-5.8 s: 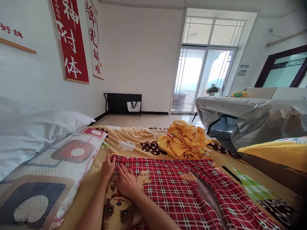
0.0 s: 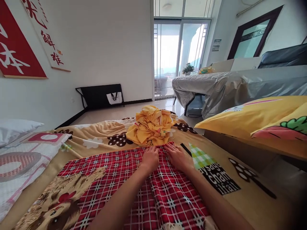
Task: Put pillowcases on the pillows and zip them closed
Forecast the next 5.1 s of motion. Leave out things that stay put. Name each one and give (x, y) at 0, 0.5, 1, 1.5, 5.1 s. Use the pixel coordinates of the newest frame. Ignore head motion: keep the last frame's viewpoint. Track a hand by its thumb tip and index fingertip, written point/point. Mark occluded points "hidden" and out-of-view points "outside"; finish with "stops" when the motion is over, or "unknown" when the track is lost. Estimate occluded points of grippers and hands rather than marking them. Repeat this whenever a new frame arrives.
red plaid pillowcase with puppy print: (122, 188) (120, 191) (120, 189) (120, 188) (60, 227)
white pillow with pink and gray geometric pattern: (22, 169) (22, 169) (22, 169) (22, 169) (108, 155)
left hand: (157, 157)/(158, 150) (157, 154)/(155, 150) (150, 153)/(152, 149) (149, 152)/(151, 149) unknown
right hand: (166, 154)/(162, 148) (162, 158)/(162, 150) (159, 171)/(160, 172) (163, 187)/(158, 184) (155, 155)/(147, 151)

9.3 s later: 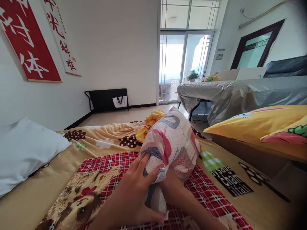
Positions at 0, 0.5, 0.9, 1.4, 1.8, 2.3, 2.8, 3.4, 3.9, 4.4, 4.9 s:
red plaid pillowcase with puppy print: (113, 185) (113, 185) (113, 185) (113, 185) (113, 185) (113, 185) (113, 185) (118, 199) (120, 194) stops
white pillow with pink and gray geometric pattern: (170, 150) (169, 151) (167, 148) (163, 146) (168, 151) (166, 152) (167, 150) (192, 145) (197, 164) (201, 178) (209, 180)
left hand: (160, 217)/(161, 166) (149, 188)/(155, 163) (142, 167)/(143, 164) (137, 161)/(133, 163) (149, 178)/(148, 178) (149, 178)/(153, 180) (147, 182)/(157, 171) (162, 194)/(170, 192) (160, 198)/(164, 192) (155, 184)/(154, 182) (151, 182)/(149, 177)
right hand: (156, 184)/(149, 177) (159, 172)/(159, 179) (155, 177)/(150, 170) (162, 165)/(152, 149) (162, 166)/(152, 158) (163, 162)/(157, 149) (160, 161)/(157, 153) (186, 142)/(188, 137) unknown

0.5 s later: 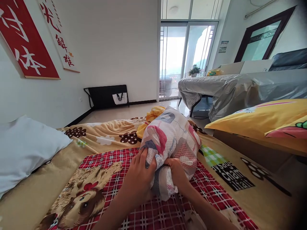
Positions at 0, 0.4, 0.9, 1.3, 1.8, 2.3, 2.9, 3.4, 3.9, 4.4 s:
red plaid pillowcase with puppy print: (118, 187) (118, 187) (118, 187) (118, 187) (118, 187) (118, 187) (120, 194) (121, 189) stops
white pillow with pink and gray geometric pattern: (170, 147) (168, 144) (164, 142) (169, 147) (167, 148) (168, 146) (196, 141) (200, 160) (203, 174) (211, 176)
left hand: (150, 184)/(156, 160) (143, 163)/(144, 160) (138, 158)/(134, 159) (150, 174)/(149, 174) (150, 175)/(155, 176) (148, 178)/(158, 167) (163, 189)/(171, 187) (161, 193)/(165, 187) (156, 179)/(155, 177) (152, 177)/(150, 173)
right hand: (160, 168)/(160, 175) (156, 173)/(151, 166) (163, 161)/(153, 145) (163, 162)/(153, 154) (164, 158)/(157, 145) (161, 157)/(158, 150) (189, 138)/(191, 133) unknown

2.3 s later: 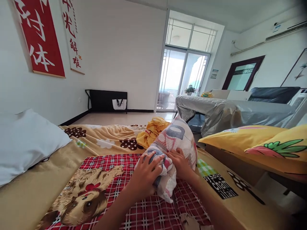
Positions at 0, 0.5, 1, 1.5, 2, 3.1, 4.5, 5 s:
red plaid pillowcase with puppy print: (120, 188) (126, 192) (125, 190) (125, 190) (125, 192) (127, 194) (122, 188) (116, 198)
white pillow with pink and gray geometric pattern: (172, 152) (198, 147) (199, 164) (200, 177) (206, 179) (196, 179) hidden hidden
left hand: (154, 179)/(163, 169) (165, 191)/(171, 190) (160, 196)/(164, 191) (156, 183)/(154, 182) (152, 181)/(150, 178) (145, 168)/(139, 171) (152, 168)/(154, 157) (151, 184)/(153, 185)
right hand: (165, 161)/(161, 155) (193, 144)/(194, 141) unknown

